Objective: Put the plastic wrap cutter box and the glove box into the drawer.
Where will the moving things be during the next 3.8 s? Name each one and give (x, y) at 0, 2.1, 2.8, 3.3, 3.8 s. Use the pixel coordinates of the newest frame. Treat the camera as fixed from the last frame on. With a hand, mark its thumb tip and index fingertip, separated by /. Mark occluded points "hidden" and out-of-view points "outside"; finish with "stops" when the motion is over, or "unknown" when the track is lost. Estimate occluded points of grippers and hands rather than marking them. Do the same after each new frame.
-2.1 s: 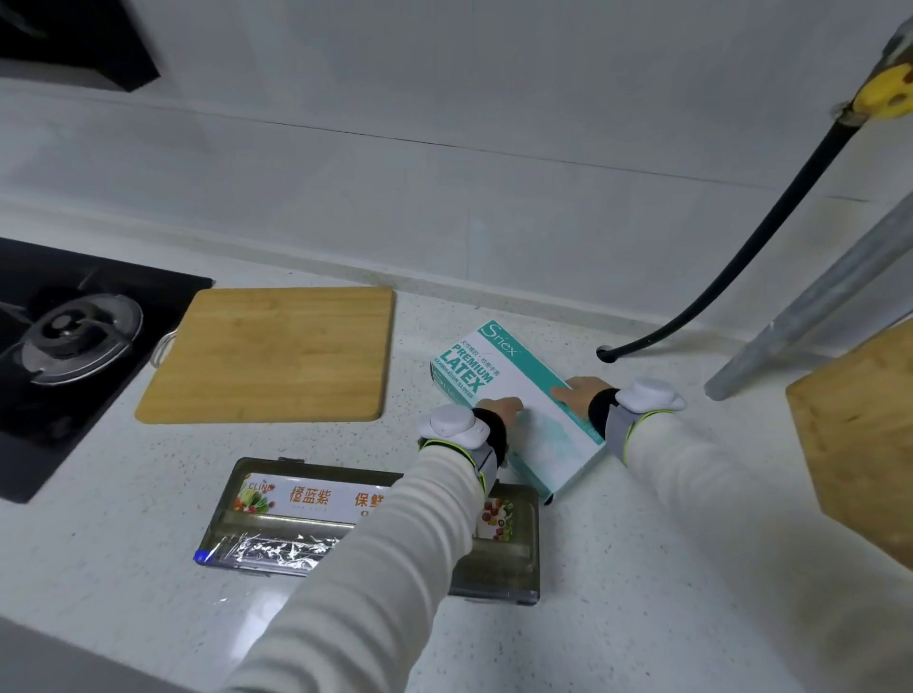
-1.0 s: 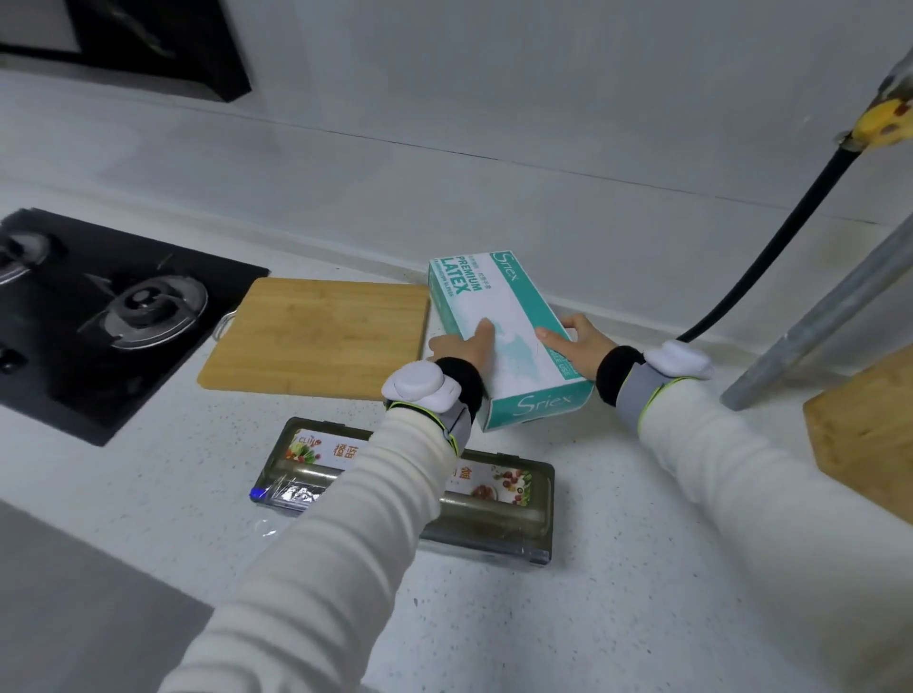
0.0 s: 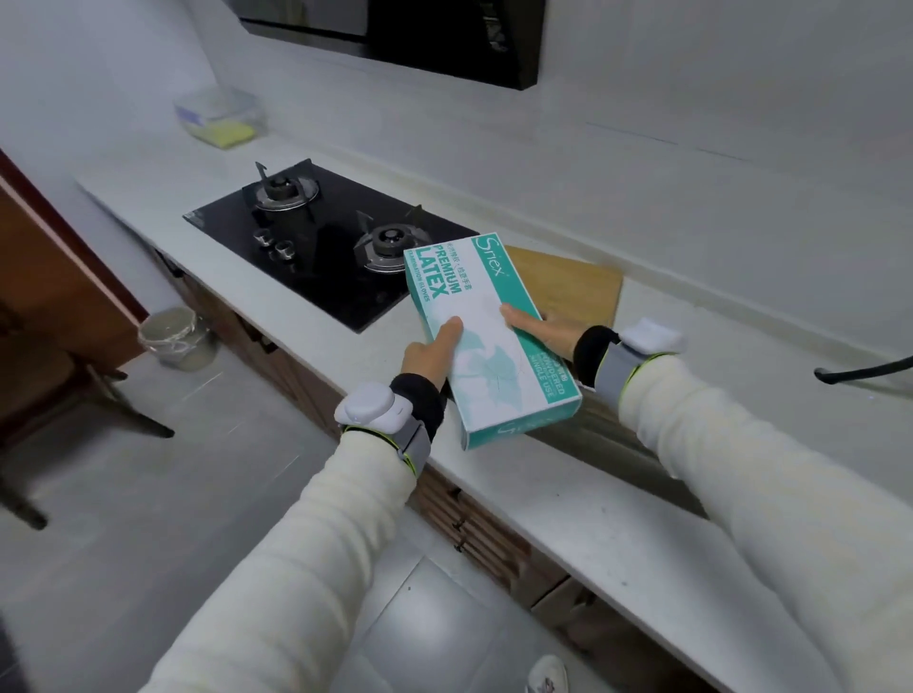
white and teal latex glove box: (489, 337) (418, 467) (413, 491) (446, 497) (441, 498)
wooden kitchen drawer: (464, 514) hidden hidden hidden (412, 499)
right hand: (494, 311)/(507, 330) (430, 439)/(439, 445) (425, 462)/(434, 466) (458, 468)/(467, 478) (453, 468)/(464, 479)

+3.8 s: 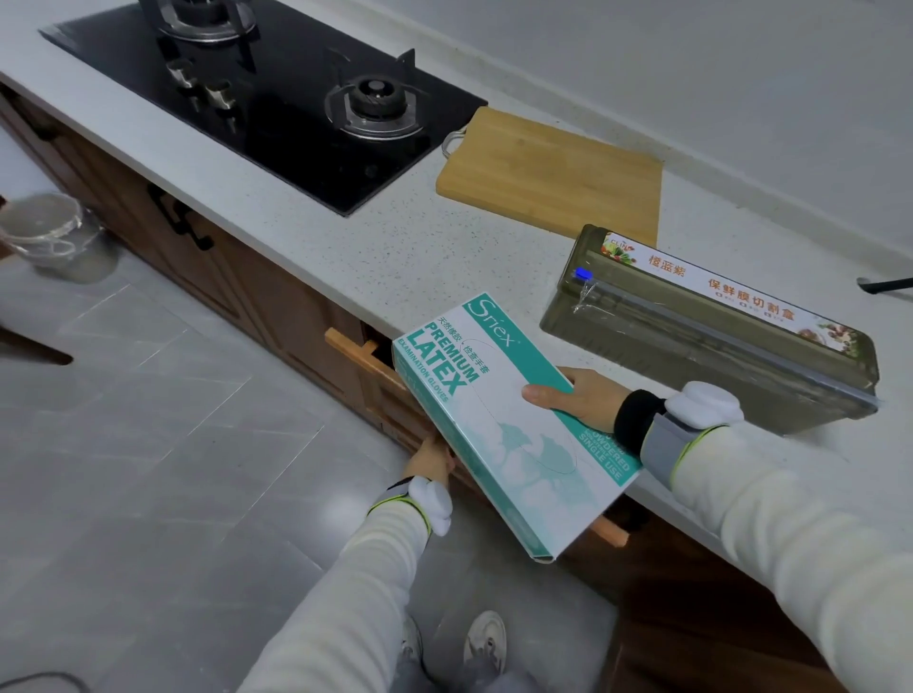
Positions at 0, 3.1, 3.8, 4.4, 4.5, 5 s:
white and teal latex glove box: (514, 423) (457, 438) (453, 431) stops
translucent olive plastic wrap cutter box: (710, 329) (710, 329) (710, 329) (721, 321) (725, 321) (729, 321)
wooden kitchen drawer: (425, 426) (399, 515) stops
left hand: (440, 462)/(447, 462) (444, 452)/(446, 461) (582, 359)/(569, 387) (684, 302)/(607, 331) (668, 301)/(584, 327) (646, 276)/(579, 300)
right hand: (518, 384)/(529, 399) (459, 444)/(467, 414) (636, 249)/(630, 275) (695, 245)/(696, 274) (690, 249)/(692, 281) (685, 246)/(684, 280)

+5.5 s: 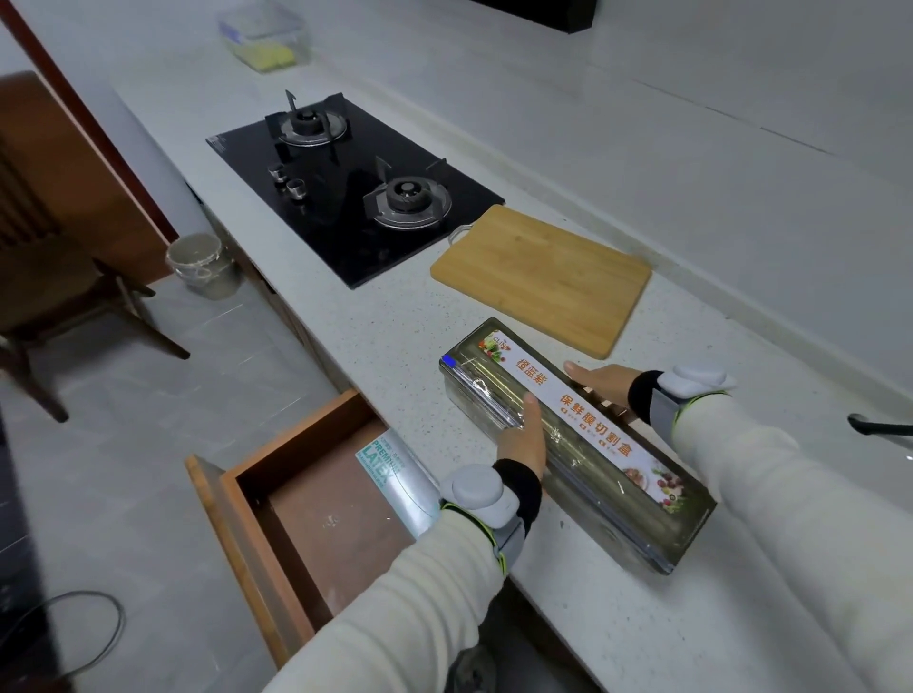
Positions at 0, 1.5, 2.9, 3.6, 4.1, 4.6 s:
translucent olive plastic wrap cutter box: (573, 436) (332, 548) (330, 547) (344, 527) (344, 527) hidden
wooden kitchen drawer: (328, 529) (328, 529) (328, 529) (338, 560) (375, 504) (403, 468)
left hand: (530, 386)/(539, 427) (284, 501)/(275, 539) (288, 511)/(249, 507) (289, 513)/(283, 536) (358, 461)/(362, 480) (412, 414)/(392, 450)
right hand: (560, 362)/(582, 385) (311, 488)/(340, 497) (322, 484)/(349, 475) (328, 466)/(342, 453) (381, 466)/(429, 404) (426, 496)/(446, 411)

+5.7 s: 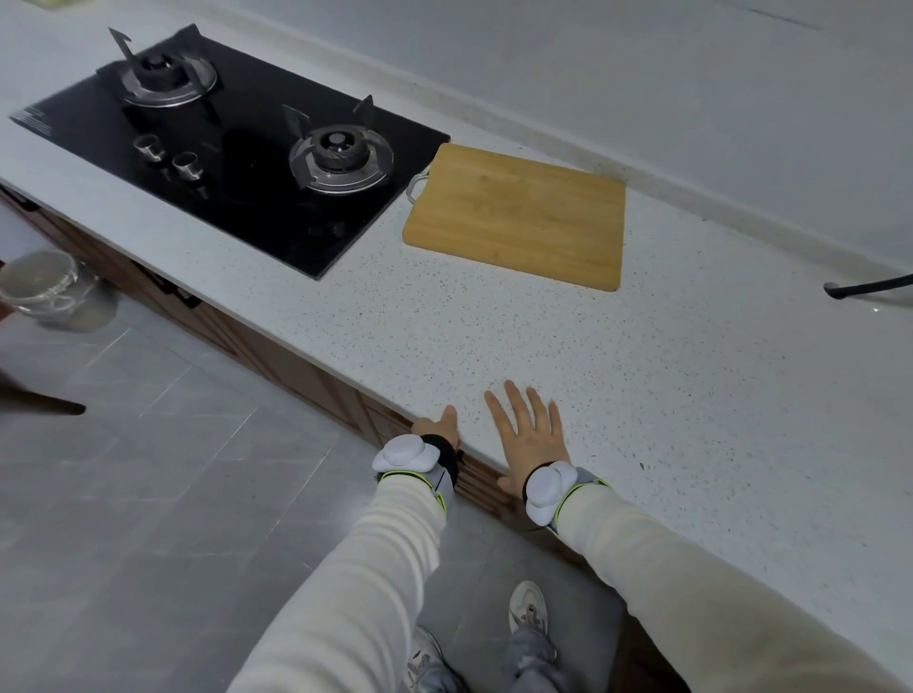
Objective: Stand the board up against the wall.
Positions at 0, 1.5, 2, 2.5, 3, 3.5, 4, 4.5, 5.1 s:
small bamboo cutting board with metal handle: (519, 214) (519, 214) (523, 213) (524, 218) (542, 193) (620, 154) (704, 161) (765, 181) outside
left hand: (450, 403)/(449, 435) (426, 228)/(421, 244) (423, 183)/(413, 196) (423, 191)/(421, 206) (429, 138)/(421, 138) (575, 34)/(577, 52) outside/(640, 34) outside/(724, 32) outside
right hand: (502, 475)/(492, 388) (495, 248)/(502, 234) (469, 221)/(485, 203) (481, 221)/(495, 203) (503, 233)/(518, 190) (616, 195)/(631, 154) (781, 176)/(789, 185) (907, 168)/outside outside

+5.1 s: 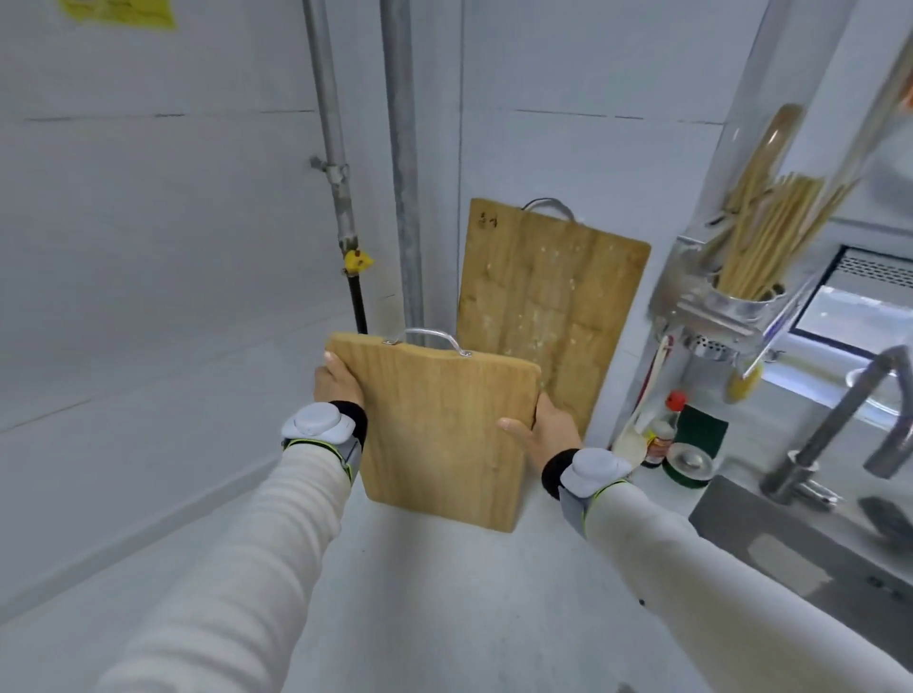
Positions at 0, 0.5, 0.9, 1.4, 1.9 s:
small bamboo cutting board with metal handle: (439, 432) (516, 407) (517, 394) (522, 391) (520, 387)
left hand: (322, 353)/(330, 370) (431, 315)/(432, 336) (460, 292)/(455, 321) (480, 293)/(463, 311) (483, 286)/(464, 305)
right hand: (497, 415)/(524, 392) (575, 396)/(599, 385) (581, 379)/(602, 381) (594, 366)/(613, 365) (585, 360)/(602, 367)

